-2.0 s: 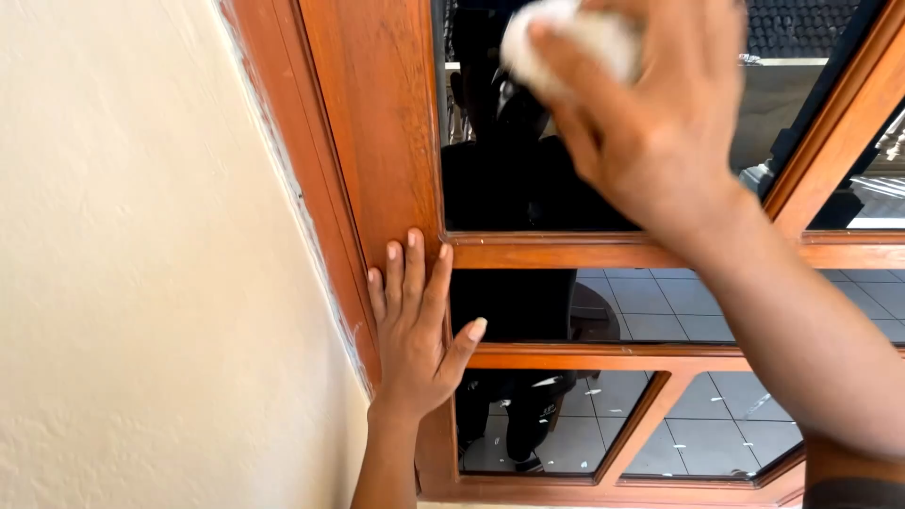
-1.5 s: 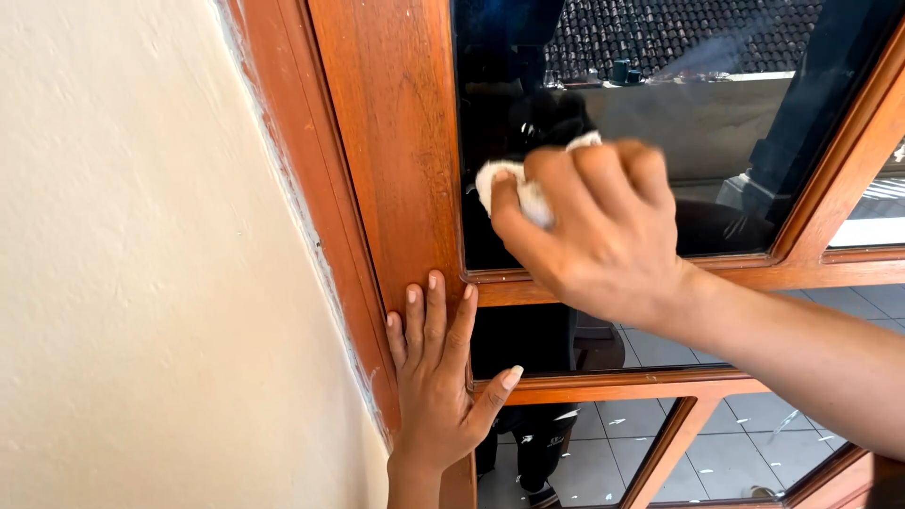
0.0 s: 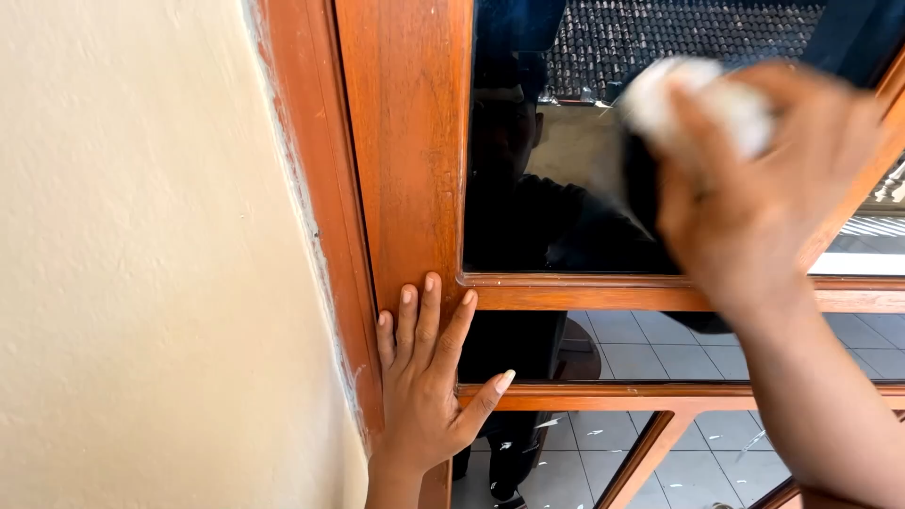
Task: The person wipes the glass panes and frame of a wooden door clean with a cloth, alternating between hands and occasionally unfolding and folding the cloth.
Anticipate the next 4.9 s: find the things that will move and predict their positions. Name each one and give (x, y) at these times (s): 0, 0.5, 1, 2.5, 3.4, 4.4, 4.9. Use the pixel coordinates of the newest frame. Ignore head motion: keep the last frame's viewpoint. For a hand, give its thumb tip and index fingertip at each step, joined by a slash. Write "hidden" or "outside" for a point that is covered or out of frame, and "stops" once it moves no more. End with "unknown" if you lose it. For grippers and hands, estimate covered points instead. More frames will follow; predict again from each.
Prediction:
white cleaning cloth: (693, 113) (598, 119) (528, 184) (533, 215) (577, 135) (591, 235) (661, 470)
left hand: (505, 377)/(465, 298) (501, 377)/(461, 298) (504, 377)/(465, 295) (503, 390)/(467, 306) (500, 387)/(462, 306) (495, 377)/(463, 304) (644, 448)/(623, 393)
right hand: (692, 161)/(686, 111) (585, 139)/(572, 106) (504, 207)/(489, 175) (515, 235)/(498, 205) (541, 182)/(528, 110) (583, 274)/(573, 226) (681, 422)/(647, 395)

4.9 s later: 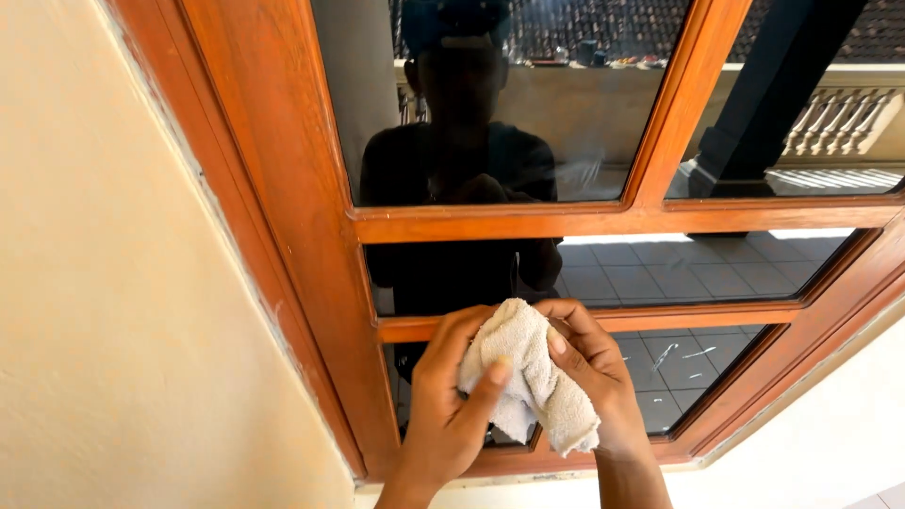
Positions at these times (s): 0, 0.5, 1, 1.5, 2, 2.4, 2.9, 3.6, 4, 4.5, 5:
white cleaning cloth: (526, 375) (579, 388) (498, 184) (520, 96) outside (461, 3) outside (610, 71) (627, 100) outside outside
left hand: (495, 351)/(492, 310) (558, 378)/(544, 356) (509, 220)/(485, 171) (537, 130)/(558, 98) (448, 4)/outside (481, 59)/outside (479, 19)/outside (623, 133)/(656, 101) (648, 142)/(674, 125) (651, 35)/(695, 8) (648, 10)/outside
right hand: (552, 335)/(531, 315) (618, 344)/(611, 318) (682, 281)/(697, 262) (755, 146)/(755, 151) (740, 168)/(732, 177) (740, 166)/(732, 175) (718, 177)/(713, 181) (715, 183)/(711, 188) (714, 182)/(710, 186) (726, 188)/(721, 192) (717, 187)/(716, 194)

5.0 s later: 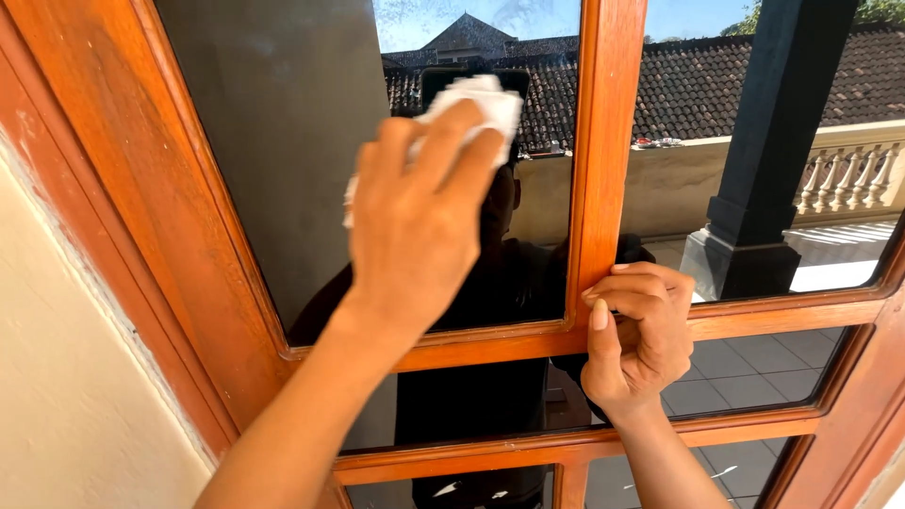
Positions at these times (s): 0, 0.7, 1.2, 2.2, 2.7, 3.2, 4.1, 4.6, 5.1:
white cleaning cloth: (452, 131) (489, 193) (459, 227) (504, 269) (500, 276) (492, 215) (483, 303) (531, 473) (536, 262)
left hand: (483, 157)/(489, 134) (512, 225)/(525, 198) (482, 247)/(497, 221) (545, 286)/(547, 260) (551, 292)/(544, 272) (538, 239)/(537, 211) (514, 334)/(528, 304) (503, 463)/(526, 435) (362, 396)/(346, 365)
right hand: (594, 295)/(596, 301) (597, 305)/(596, 310) (595, 303)/(595, 309) (586, 307)/(588, 310) (586, 307)/(587, 312) (582, 314)/(585, 316) (596, 348)/(595, 346) (551, 492)/(550, 392) (539, 264)/(539, 249)

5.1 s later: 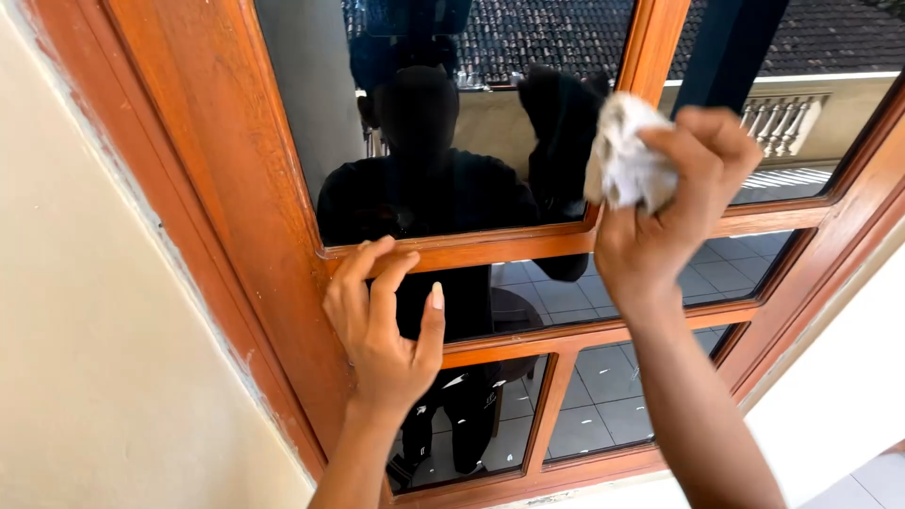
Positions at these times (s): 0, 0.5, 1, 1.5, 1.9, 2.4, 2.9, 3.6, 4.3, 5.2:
white cleaning cloth: (632, 153) (506, 155) (461, 145) (548, 54) (534, 22) (430, 182) (496, 124) (429, 197) (460, 166) (373, 72)
left hand: (435, 286)/(417, 258) (419, 295)/(400, 238) (415, 300)/(408, 249) (412, 320)/(413, 274) (375, 298)/(358, 242) (375, 307)/(358, 238) (373, 313)/(361, 246) (370, 313)/(364, 253) (362, 316)/(359, 260) (371, 319)/(358, 290)
right hand: (624, 159)/(650, 134) (486, 195)/(466, 169) (436, 171)/(430, 167) (502, 86)/(502, 74) (516, 46)/(512, 35) (423, 195)/(417, 198) (484, 146)/(480, 138) (403, 222)/(409, 231) (438, 185)/(436, 174) (349, 116)/(342, 114)

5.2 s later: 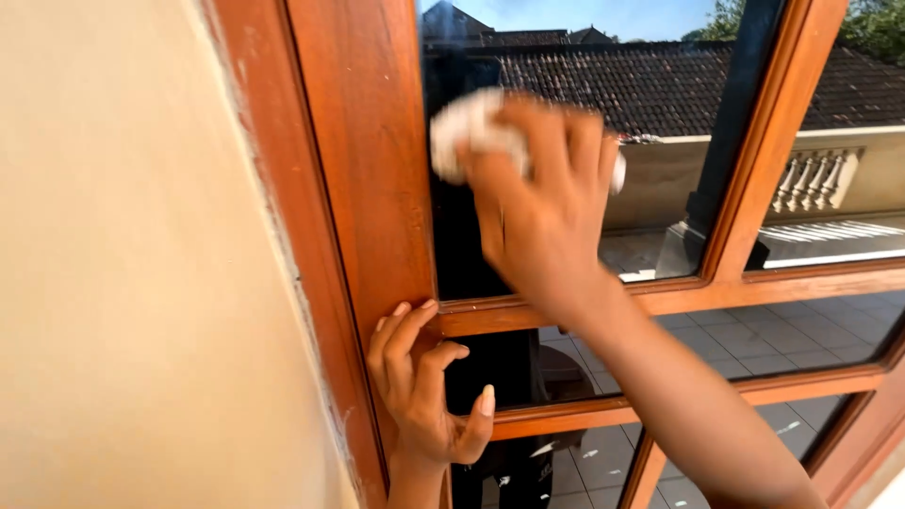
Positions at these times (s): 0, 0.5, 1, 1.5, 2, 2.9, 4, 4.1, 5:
white cleaning cloth: (506, 141) (498, 241) (497, 280) (542, 278) (522, 273) (641, 261) (502, 204) (498, 180) (497, 272)
left hand: (486, 384)/(463, 352) (480, 389)/(460, 352) (478, 392)/(456, 353) (474, 391)/(455, 352) (480, 397)/(444, 339) (493, 407)/(457, 346) (489, 408)/(451, 349) stops
right hand: (477, 182)/(472, 180) (465, 265)/(454, 254) (468, 289)/(457, 272) (517, 306)/(504, 285) (476, 305)/(466, 286) (620, 243)/(622, 246) (470, 244)/(442, 236) (457, 203)/(442, 192) (467, 287)/(459, 273)

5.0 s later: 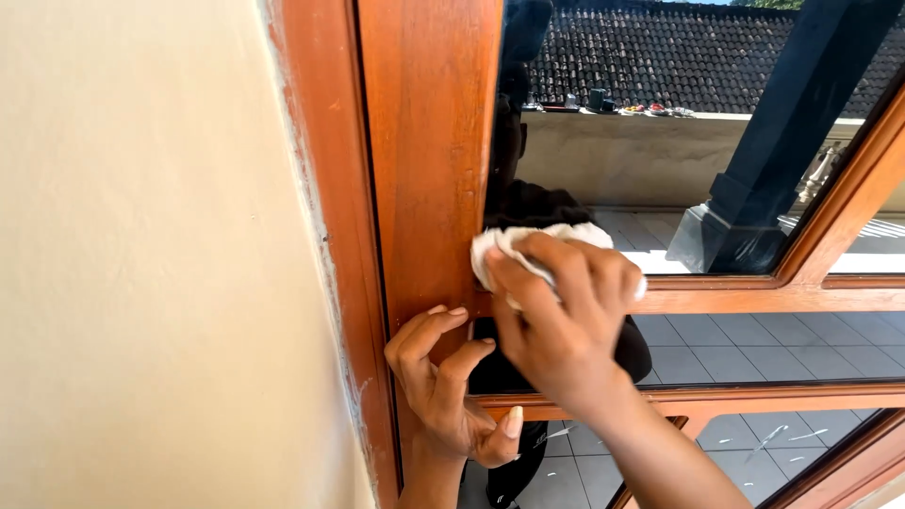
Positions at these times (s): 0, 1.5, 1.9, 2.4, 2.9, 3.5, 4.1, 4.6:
white cleaning cloth: (549, 257) (746, 234) (751, 247) (716, 252) (802, 316) outside outside (745, 483)
left hand: (519, 408)/(488, 341) (534, 413)/(505, 353) (533, 408)/(505, 351) (542, 402)/(509, 345) (549, 414)/(508, 351) outside/(795, 507) (766, 483)/(758, 478) (755, 473)/(719, 450)
right hand: (510, 269)/(506, 253) (732, 229)/(742, 227) (713, 248)/(725, 232) (691, 258)/(703, 236) (790, 322)/(807, 305) outside/(827, 482) outside/(783, 489) (742, 453)/(733, 457)

